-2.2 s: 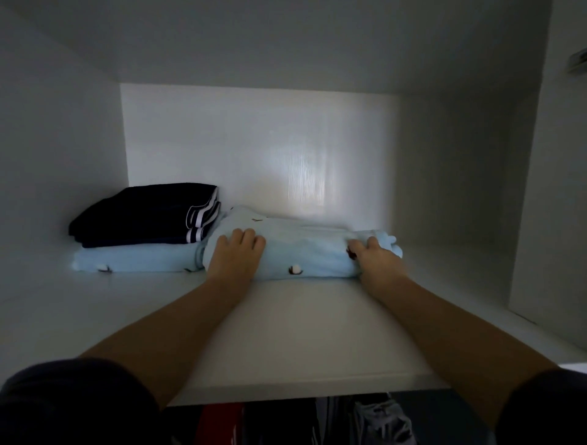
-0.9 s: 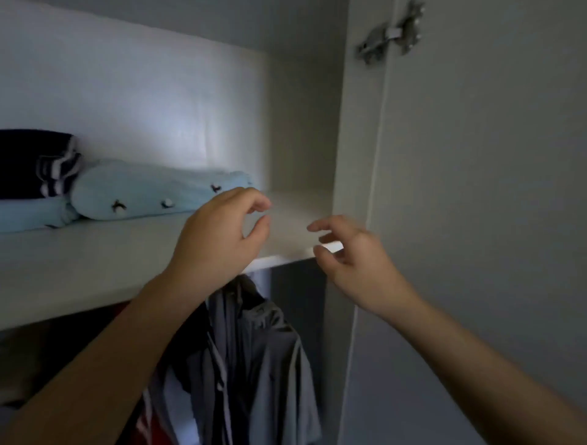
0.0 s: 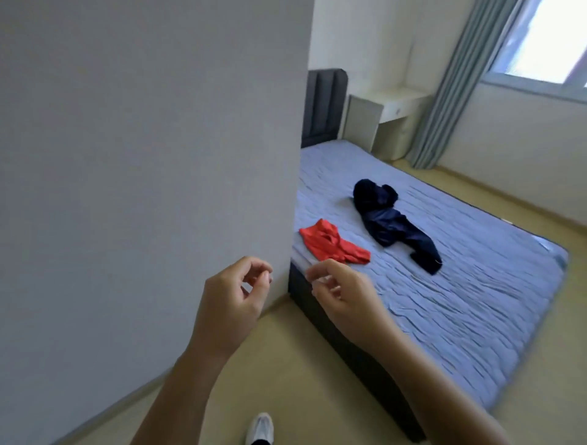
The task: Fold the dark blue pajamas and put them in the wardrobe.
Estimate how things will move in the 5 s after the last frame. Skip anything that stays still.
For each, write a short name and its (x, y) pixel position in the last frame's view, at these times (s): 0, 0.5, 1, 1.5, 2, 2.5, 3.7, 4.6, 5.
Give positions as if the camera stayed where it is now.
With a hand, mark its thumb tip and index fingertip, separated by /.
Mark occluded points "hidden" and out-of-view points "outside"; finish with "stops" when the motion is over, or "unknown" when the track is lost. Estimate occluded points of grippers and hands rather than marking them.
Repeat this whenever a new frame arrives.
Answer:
dark blue velvet pajama top: (390, 223) (390, 223) (390, 223) (390, 223) (390, 229) (393, 272) (392, 280) (481, 183) (513, 139)
left hand: (267, 274)/(273, 277) (368, 200)/(371, 200) (361, 240)/(357, 233) (359, 263)/(353, 244) (359, 262)/(355, 241) (383, 256)/(384, 244) (392, 273)/(403, 278) (447, 128)/(441, 125) (496, 34)/(503, 40)
right hand: (316, 287)/(304, 279) (395, 217)/(391, 214) (393, 244)/(392, 243) (381, 250)/(384, 235) (392, 254)/(388, 250) (409, 307)/(410, 308) (399, 282)/(401, 286) outside/(583, 117) outside

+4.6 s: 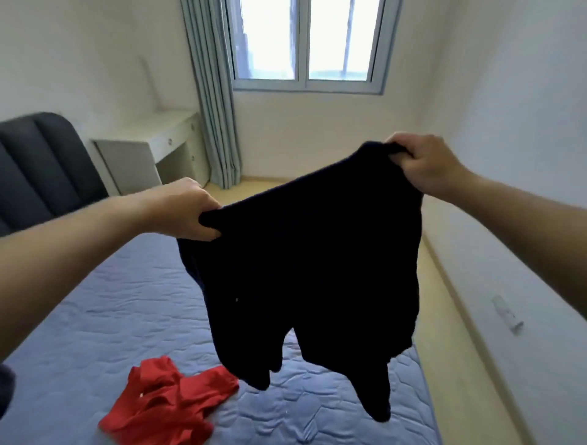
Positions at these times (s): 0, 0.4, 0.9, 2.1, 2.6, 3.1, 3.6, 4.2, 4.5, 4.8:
dark blue velvet pajama top: (312, 266) (321, 210) (314, 226) (326, 219) (320, 206) (289, 207) (295, 220) (293, 212) (304, 211) (319, 196)
left hand: (217, 230)/(204, 228) (184, 45)/(208, 56) (355, 41)/(389, 30) outside/(173, 29) outside outside outside outside outside outside
right hand: (392, 155)/(386, 157) outside (430, 64)/(389, 43) outside outside outside outside outside outside outside

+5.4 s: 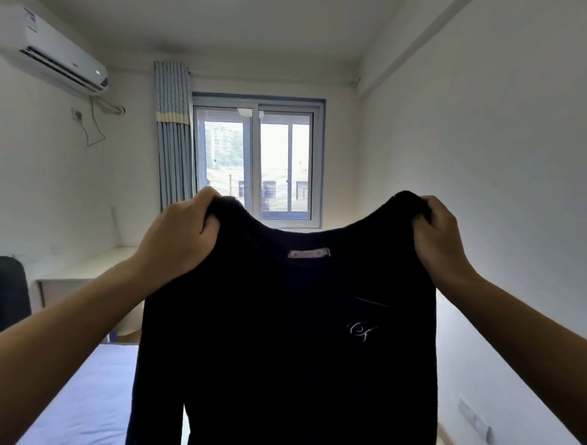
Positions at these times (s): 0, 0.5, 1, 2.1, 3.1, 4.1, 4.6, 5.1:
dark blue velvet pajama top: (303, 349) (296, 364) outside outside outside outside outside outside
left hand: (211, 210)/(217, 207) (229, 272)/(231, 273) outside outside outside outside outside outside
right hand: (410, 205)/(400, 201) (348, 266)/(344, 267) outside outside outside outside outside outside

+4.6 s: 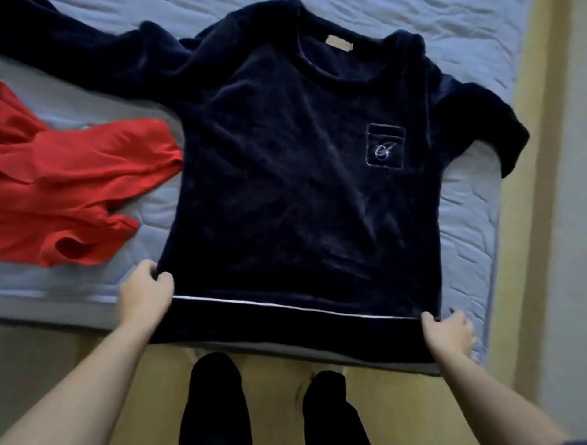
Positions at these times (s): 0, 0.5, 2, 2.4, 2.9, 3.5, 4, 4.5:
dark blue velvet pajama top: (307, 193) (311, 194) (267, 142) (267, 125) (246, 140) (262, 89) (227, 97) (236, 82)
left hand: (161, 276)/(162, 276) (172, 291)/(158, 294) outside outside outside outside outside outside
right hand: (426, 314)/(450, 310) (426, 335)/(422, 328) (168, 118)/(187, 83) (165, 122)/(186, 85) (181, 78)/(158, 33) (131, 22)/outside (147, 72)/(159, 48) (148, 73)/(161, 54)

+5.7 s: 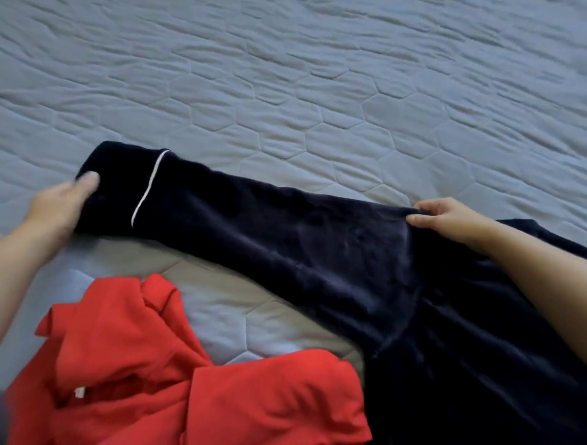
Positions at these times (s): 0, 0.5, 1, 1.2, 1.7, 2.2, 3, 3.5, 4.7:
dark blue velvet pajama top: (477, 339) (458, 341) (430, 343) (470, 319) outside outside outside outside outside
left hand: (85, 182)/(86, 196) (115, 153)/(107, 169) (150, 169)/(121, 132) (227, 240)/(213, 203) (312, 408)/(292, 342) outside outside outside outside
right hand: (407, 219)/(407, 226) (374, 199)/(389, 215) (382, 212)/(394, 182) (326, 262)/(337, 227) (436, 421)/(450, 345) outside outside outside outside

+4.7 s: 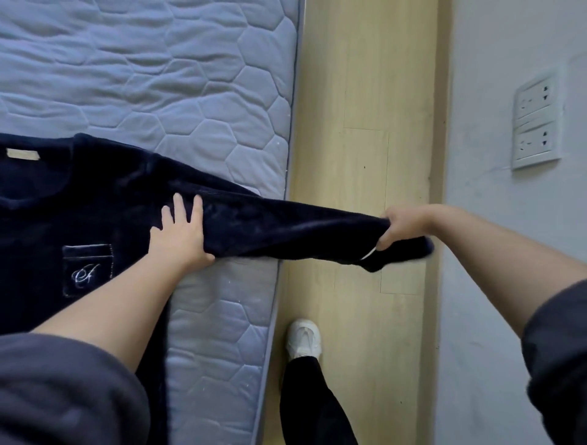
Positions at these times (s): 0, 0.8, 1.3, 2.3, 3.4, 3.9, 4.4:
dark blue velvet pajama top: (64, 248) (126, 214) (134, 203) (150, 207) (135, 190) (187, 186) (151, 250)
left hand: (218, 253)/(196, 194) (252, 206)/(250, 196) (258, 180)/(246, 180) (260, 183)/(249, 187) (303, 207)/(302, 208) (347, 200)/(353, 200) (229, 203)/(228, 183)
right hand: (379, 250)/(375, 241) (398, 236)/(401, 230) (303, 246)/(299, 250) (310, 236)/(308, 237) (309, 226)/(290, 239) (391, 223)/(385, 218) (421, 223)/(415, 219)

